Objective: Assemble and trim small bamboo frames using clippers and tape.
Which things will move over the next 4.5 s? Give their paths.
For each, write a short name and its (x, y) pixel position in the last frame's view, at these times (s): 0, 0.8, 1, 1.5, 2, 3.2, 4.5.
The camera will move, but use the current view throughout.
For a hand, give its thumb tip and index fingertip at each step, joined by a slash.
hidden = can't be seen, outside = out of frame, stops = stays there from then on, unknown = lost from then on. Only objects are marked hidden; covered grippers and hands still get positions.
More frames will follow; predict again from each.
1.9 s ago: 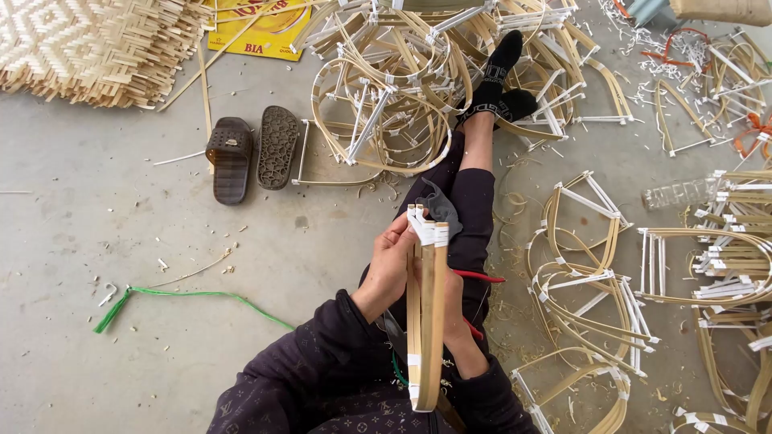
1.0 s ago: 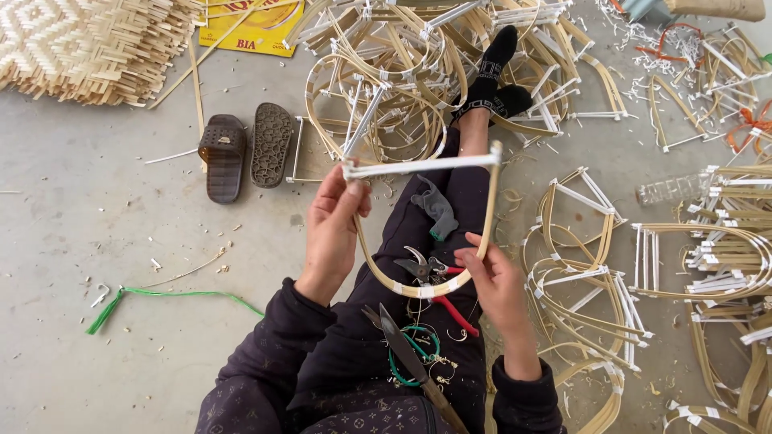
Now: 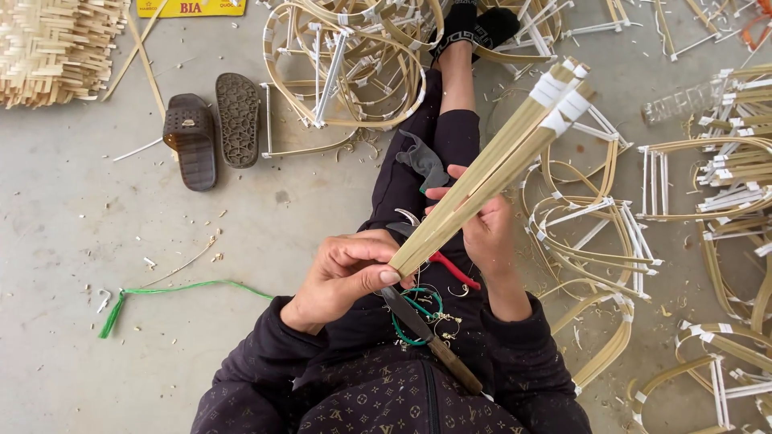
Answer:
U-shaped bamboo frame with white crossbars: (495, 169) (414, 263) (390, 254) (432, 262) (466, 262) (470, 261) (475, 270)
left hand: (394, 274)/(408, 269) (390, 237)/(405, 219) (398, 257)/(412, 243) (398, 248)/(417, 237) (405, 245)/(425, 234) (398, 244)/(424, 231) (414, 252)/(435, 236)
right hand: (455, 196)/(451, 170) (449, 192)/(435, 176) (433, 193)/(420, 180) (451, 184)/(436, 180) (454, 191)/(430, 196) (455, 198)/(434, 200) (475, 191)/(454, 206)

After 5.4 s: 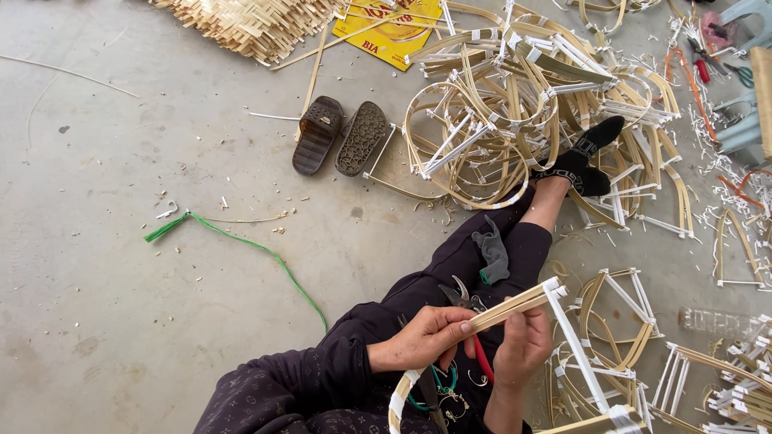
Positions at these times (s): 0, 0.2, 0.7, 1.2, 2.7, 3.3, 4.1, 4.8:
U-shaped bamboo frame with white crossbars: (513, 371) (512, 371) (506, 362) (440, 268) (466, 347) (465, 348) (453, 346) (448, 345)
left hand: (470, 323)/(487, 325) (470, 327)/(490, 326) (464, 315)/(481, 321) (430, 257)/(452, 253) (436, 323)/(451, 329) (441, 336)/(450, 345) (441, 343)/(453, 342) (437, 332)/(447, 344)
right hand: (515, 312)/(509, 301) (536, 310)/(516, 306) (503, 304)/(501, 292) (477, 310)/(492, 282) (481, 304)/(488, 295) (488, 309)/(490, 302) (499, 311)/(506, 297) (498, 312)/(496, 309)

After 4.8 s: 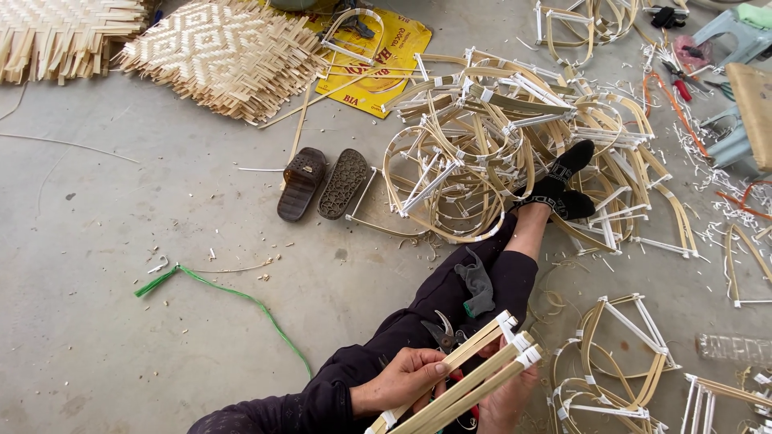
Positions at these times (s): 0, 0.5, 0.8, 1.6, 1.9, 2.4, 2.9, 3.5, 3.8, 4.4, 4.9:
U-shaped bamboo frame with white crossbars: (458, 380) (474, 392) (470, 401) (435, 300) (444, 303) (458, 326) (463, 319) (499, 327) (497, 330) (498, 345) (513, 351)
left hand: (445, 365)/(457, 378) (443, 367)/(458, 373) (444, 370)/(459, 371) (372, 279)/(384, 265) (368, 281)/(388, 275) (387, 320)/(403, 330) (377, 318)/(393, 326) (405, 364)/(420, 363) (403, 374)/(414, 368) (404, 395)/(412, 388) (414, 400)/(423, 393)
right hand: (509, 344)/(507, 340) (511, 343)/(508, 340) (509, 345)/(511, 344) (505, 355)/(474, 329) (475, 344)/(478, 319) (482, 342)/(488, 318) (472, 343)/(476, 318) (475, 344)/(469, 332) (474, 344)/(466, 333) (476, 347)/(465, 333) (479, 349)/(470, 340)

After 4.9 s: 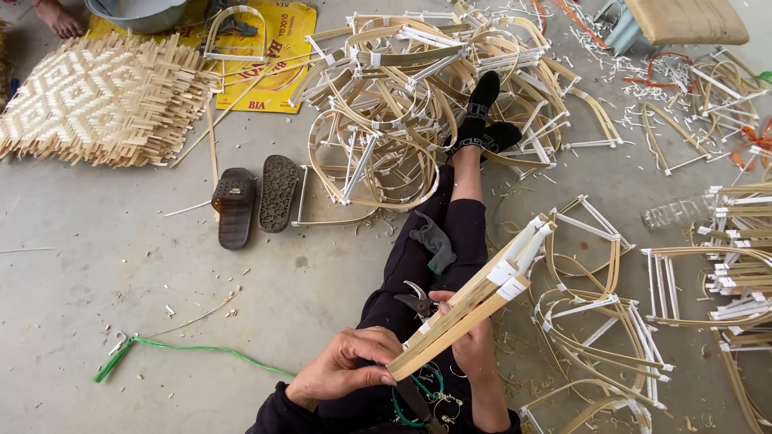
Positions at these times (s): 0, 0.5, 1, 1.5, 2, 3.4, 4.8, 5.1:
U-shaped bamboo frame with white crossbars: (473, 299) (458, 304) (458, 349) (425, 352) (414, 344) hidden hidden hidden
U-shaped bamboo frame with white crossbars: (584, 246) (584, 246) (584, 246) (584, 246) (584, 246) (536, 263) (336, 241) (366, 237)
left hand: (392, 383)/(399, 373) (386, 388)/(394, 379) (377, 398)/(395, 400) (395, 347)/(409, 345) (367, 316)/(377, 314) (297, 228)/(298, 217) (289, 202)/(310, 214) (349, 229)/(354, 213)
right hand: (445, 306)/(435, 301) (446, 310)/(437, 296) (510, 309)/(500, 289) (478, 308)/(471, 293) (479, 313)/(469, 309) (501, 300)/(525, 287) (391, 336)/(389, 323) (372, 362)/(370, 344)

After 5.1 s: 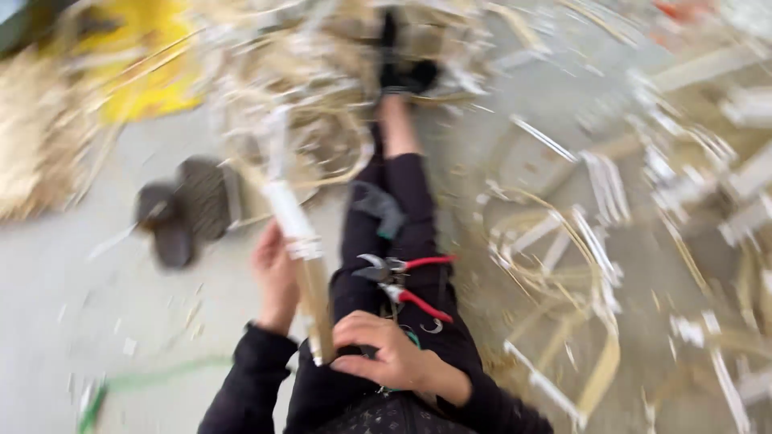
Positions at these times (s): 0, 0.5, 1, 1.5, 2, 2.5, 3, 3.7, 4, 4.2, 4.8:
U-shaped bamboo frame with white crossbars: (296, 247) (344, 258) (357, 250) (308, 310) (298, 343) (334, 395) (338, 402) (370, 301) (348, 370) (346, 370) (342, 379)
red-handled pruning shears: (396, 278) (396, 278) (396, 278) (396, 278) (396, 278) (437, 261) (492, 275) (444, 271) (411, 297) (421, 299) (407, 295)
left hand: (289, 235)/(290, 216) (328, 284)/(328, 267) (325, 278)/(327, 260) (303, 262)/(300, 238) (321, 277)/(324, 249) (361, 303)/(376, 285) (372, 313)/(386, 297) (315, 312)/(309, 265) (374, 304)/(375, 273) (380, 294)/(387, 279) (356, 295)/(368, 283)
right hand: (335, 377)/(329, 360) (369, 348)/(360, 335) (358, 364)/(355, 353) (347, 404)/(338, 389) (407, 301)/(403, 270) (448, 288)/(438, 245) (465, 274)/(467, 270) (424, 300)/(425, 270) (387, 320)/(390, 308) (404, 327)/(404, 308) (425, 306)/(409, 263)

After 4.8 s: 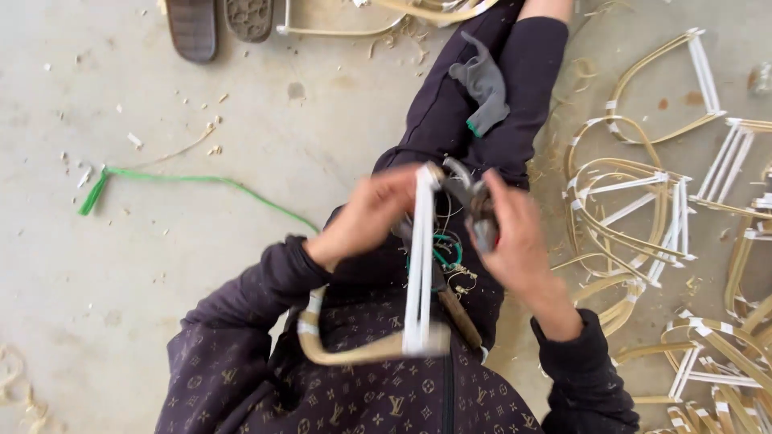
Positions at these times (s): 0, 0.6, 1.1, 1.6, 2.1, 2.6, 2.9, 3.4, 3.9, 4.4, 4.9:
U-shaped bamboo frame with white crossbars: (380, 277) (373, 168) (444, 124) (435, 183) (405, 73) (532, 122) (571, 171) (554, 179) (560, 185) (552, 203) (517, 174)
red-handled pruning shears: (475, 207) (452, 192) stops
gray cloth glove with green edge: (481, 87) (481, 87) (481, 87) (481, 87) (485, 116) (407, 200) (451, 132) (492, 109) (401, 207) (459, 167) (519, 138)
left hand: (414, 184)/(431, 173) (311, 94)/(307, 46) (282, 89)/(339, 77) (338, 182)/(361, 167) (321, 142)/(345, 116) (374, 151)/(406, 128) (406, 169)/(434, 153) (401, 167)/(435, 157) (404, 174)/(428, 136) (423, 196)/(441, 159) (398, 198)/(437, 183)
right hand: (479, 222)/(494, 171) (438, 245)/(435, 194) (508, 177)/(505, 157) (480, 83)/(474, 68) (491, 120)/(494, 85) (438, 192)/(447, 173) (474, 108)/(489, 108) (517, 95)/(541, 86) (410, 195)/(411, 173) (471, 150)/(471, 135) (525, 115)/(527, 114)

